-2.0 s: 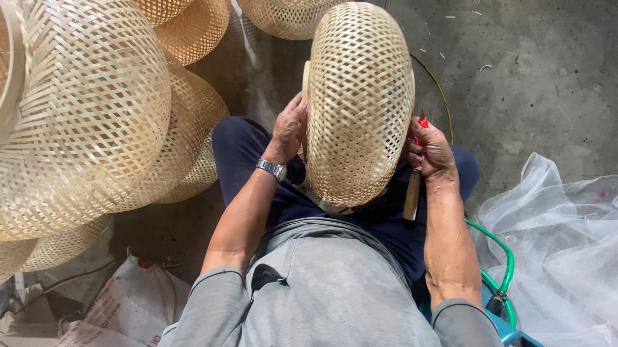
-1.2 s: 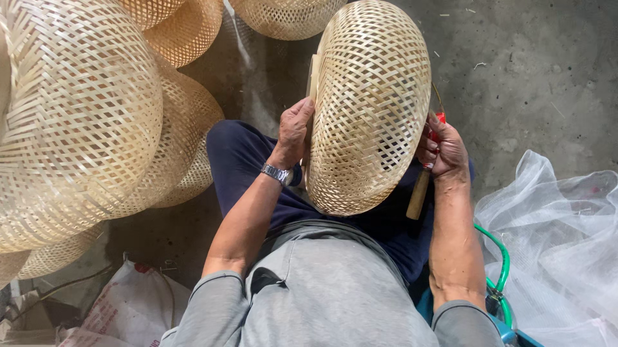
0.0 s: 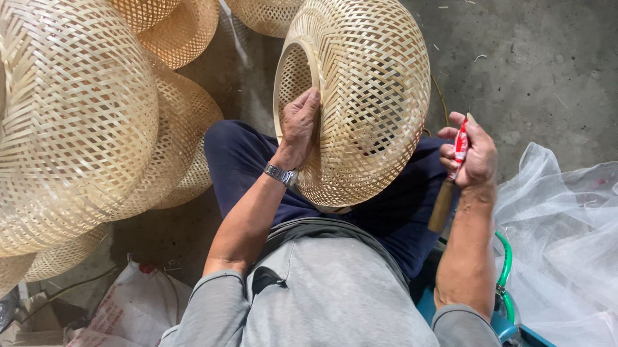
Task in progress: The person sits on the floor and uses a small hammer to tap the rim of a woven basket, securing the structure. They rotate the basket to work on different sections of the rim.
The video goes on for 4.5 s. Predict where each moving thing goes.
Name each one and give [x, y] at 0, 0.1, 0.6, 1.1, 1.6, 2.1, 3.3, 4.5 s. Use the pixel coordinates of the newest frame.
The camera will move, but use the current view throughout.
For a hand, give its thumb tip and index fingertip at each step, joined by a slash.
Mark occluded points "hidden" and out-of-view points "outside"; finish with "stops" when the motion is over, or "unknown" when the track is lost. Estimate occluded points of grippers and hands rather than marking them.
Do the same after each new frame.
small red snips: [462, 142] [465, 144] [426, 188] [453, 172] [440, 155] [413, 151] hidden [402, 137]
wooden-handled tool: [441, 206] [440, 212] [399, 244] [423, 234] [430, 234] hidden [466, 227] [516, 204]
left hand: [314, 92]/[328, 86] [314, 94]/[329, 88] [314, 101]/[329, 93] [294, 95]/[311, 92] [295, 94]/[311, 91] [315, 106]/[326, 99] [335, 108]/[344, 96] [330, 97]/[339, 83]
right hand: [475, 122]/[455, 118] [478, 126]/[452, 126] [439, 178]/[417, 172] [471, 162]/[446, 149] [436, 161]/[443, 136] [406, 159]/[416, 136] [379, 137]/[384, 108] [394, 152]/[401, 107]

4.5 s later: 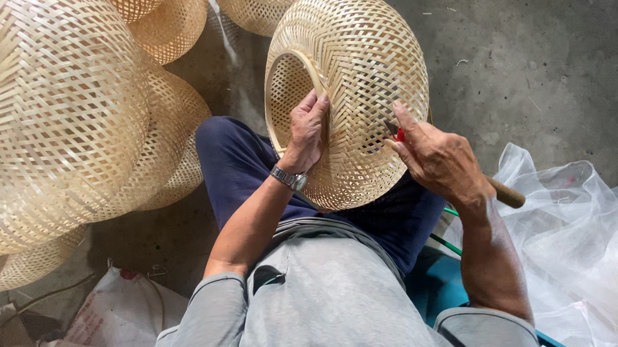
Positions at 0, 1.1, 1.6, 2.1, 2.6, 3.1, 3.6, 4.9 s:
small red snips: [398, 133] hidden [389, 138] [492, 80] [392, 138] [394, 131] [390, 140] [403, 134]
wooden-handled tool: [506, 194] [527, 169] [500, 170] [505, 187] [510, 204] [549, 175] [500, 193] [521, 180]
right hand: [391, 147]/[398, 103] [395, 137]/[376, 118] [386, 147]/[363, 128] [481, 85]/[524, 41] [388, 150]/[394, 107] [392, 144]/[385, 97] [384, 149]/[364, 125] [397, 145]/[396, 101]

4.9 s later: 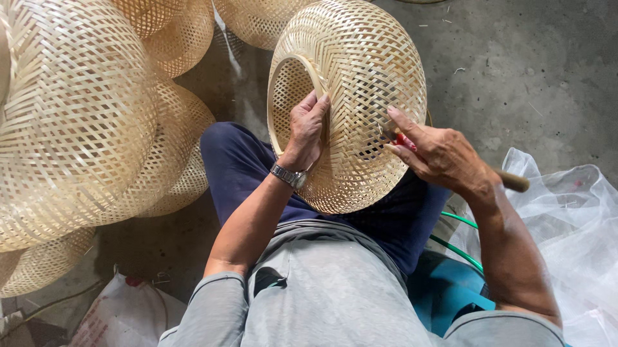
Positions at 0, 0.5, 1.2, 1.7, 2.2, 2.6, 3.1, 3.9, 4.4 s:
small red snips: [399, 139] [391, 138] [390, 137] [396, 130] [430, 96] [382, 114] [396, 126] [411, 139] [414, 121]
wooden-handled tool: [513, 181] [509, 170] [512, 170] [505, 168] [544, 171] [522, 148] [518, 144] [421, 191] [419, 191]
left hand: [325, 95]/[334, 85] [324, 95]/[332, 84] [324, 96]/[333, 85] [324, 95]/[333, 84] [323, 97]/[333, 89] [323, 98]/[331, 87] [323, 99]/[332, 88] [299, 86]/[309, 81] [289, 92]/[304, 87]
right hand: [393, 150]/[391, 108] [389, 146]/[374, 116] [388, 148]/[373, 118] [393, 140]/[371, 121] [421, 102]/[427, 80] [382, 127]/[375, 88] [382, 122]/[369, 104] [413, 111]/[397, 127] [411, 118]/[403, 133]

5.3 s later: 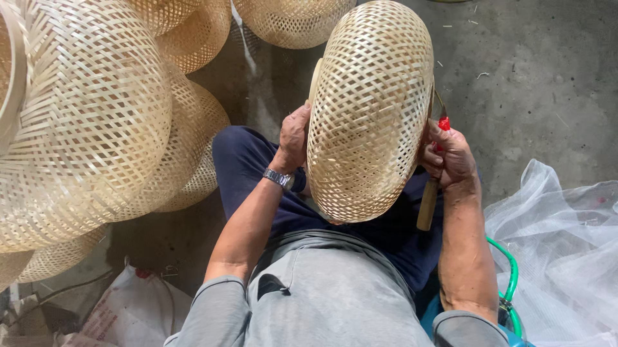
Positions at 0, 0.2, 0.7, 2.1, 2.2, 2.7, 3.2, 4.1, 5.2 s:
round woven bamboo basket: [370, 112] [372, 113] [365, 113] [357, 114] [356, 115] [357, 118] [358, 118] [359, 116] [359, 111]
small red snips: [443, 125] [444, 128] [439, 132] [399, 146] [402, 141] [406, 146] [403, 147] [397, 149] [396, 151]
wooden-handled tool: [427, 205] [431, 208] [440, 223] [426, 244] [427, 240] [435, 241] [443, 243] [431, 253] hidden
left hand: [305, 104]/[325, 105] [309, 105]/[326, 106] [312, 113]/[328, 114] [317, 124]/[333, 122] [319, 125]/[334, 126] [320, 126]/[335, 128] [323, 128]/[337, 129] [325, 126]/[335, 119] [303, 106]/[319, 108]
right hand: [437, 125]/[428, 135] [443, 123]/[431, 136] [431, 142]/[438, 118] [390, 150]/[402, 122] [397, 147]/[406, 121] [399, 156]/[414, 115] [395, 157]/[410, 121] [391, 155]/[400, 127] [389, 163]/[403, 118]

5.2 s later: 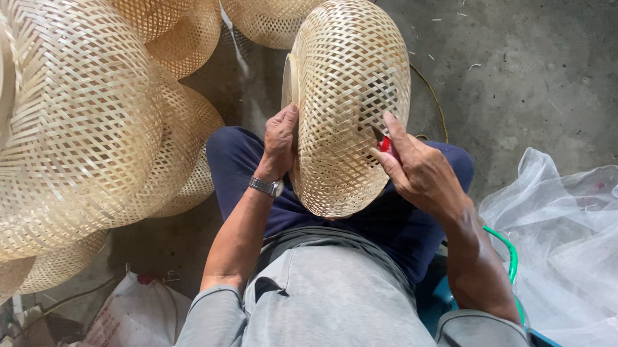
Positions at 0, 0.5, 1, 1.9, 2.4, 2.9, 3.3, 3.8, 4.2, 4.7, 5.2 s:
round woven bamboo basket: [349, 108] [347, 108] [347, 111] [346, 109] [335, 111] [337, 109] [341, 108] [343, 112] [346, 113] [342, 113] [325, 111]
small red snips: [384, 144] [370, 134] [400, 125] [447, 112] [425, 113] [398, 121] [371, 129] [368, 124] [409, 102] [460, 74] [427, 93]
wooden-handled tool: hidden [494, 195] [488, 196] [447, 198] [432, 199] [417, 199] [425, 222] [430, 220] [438, 232] [445, 177] [410, 193]
left hand: [292, 106]/[309, 107] [299, 109]/[314, 109] [299, 110]/[315, 110] [290, 104]/[307, 106] [276, 106]/[293, 105] [276, 107]/[293, 104] [291, 109]/[305, 104] [295, 111]/[309, 106] [299, 111]/[314, 109] [286, 111]/[303, 109] [262, 107]/[278, 103]
right hand: [378, 156]/[389, 111] [368, 144]/[369, 101] [366, 149]/[354, 117] [441, 113]/[459, 85] [421, 115]/[413, 114] [415, 118]/[407, 114] [365, 140]/[379, 97] [360, 133]/[369, 95] [364, 140]/[372, 105] [447, 84]/[456, 54] [393, 113]/[385, 127]

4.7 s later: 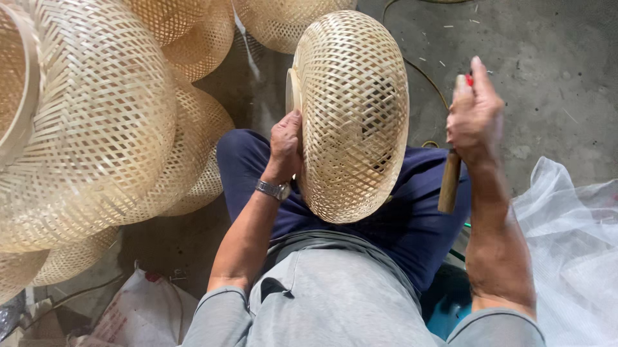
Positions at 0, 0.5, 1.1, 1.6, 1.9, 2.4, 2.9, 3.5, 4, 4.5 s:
round woven bamboo basket: [350, 116] [332, 113] [336, 114] stops
small red snips: [468, 81] [434, 98] [392, 119] [372, 117] [374, 118] [377, 120] [381, 121] [386, 121] [390, 121] hidden
wooden-handled tool: [449, 182] [415, 197] [446, 192] [489, 184] [486, 185] [492, 189] [498, 194] [485, 183] [510, 168] [491, 200]
left hand: [294, 111]/[311, 111] [271, 107]/[287, 104] [277, 109]/[294, 108] [280, 113]/[297, 110] [282, 111]/[298, 108] [279, 113]/[296, 111] [291, 116]/[306, 112] stops
right hand: [455, 90]/[465, 61] [400, 117]/[392, 131] [387, 128]/[392, 95] [365, 124]/[373, 84] [363, 122]/[361, 91] [400, 97]/[404, 65] [377, 129]/[381, 93] [391, 115]/[386, 84] [388, 132]/[384, 91] [378, 133]/[377, 99]

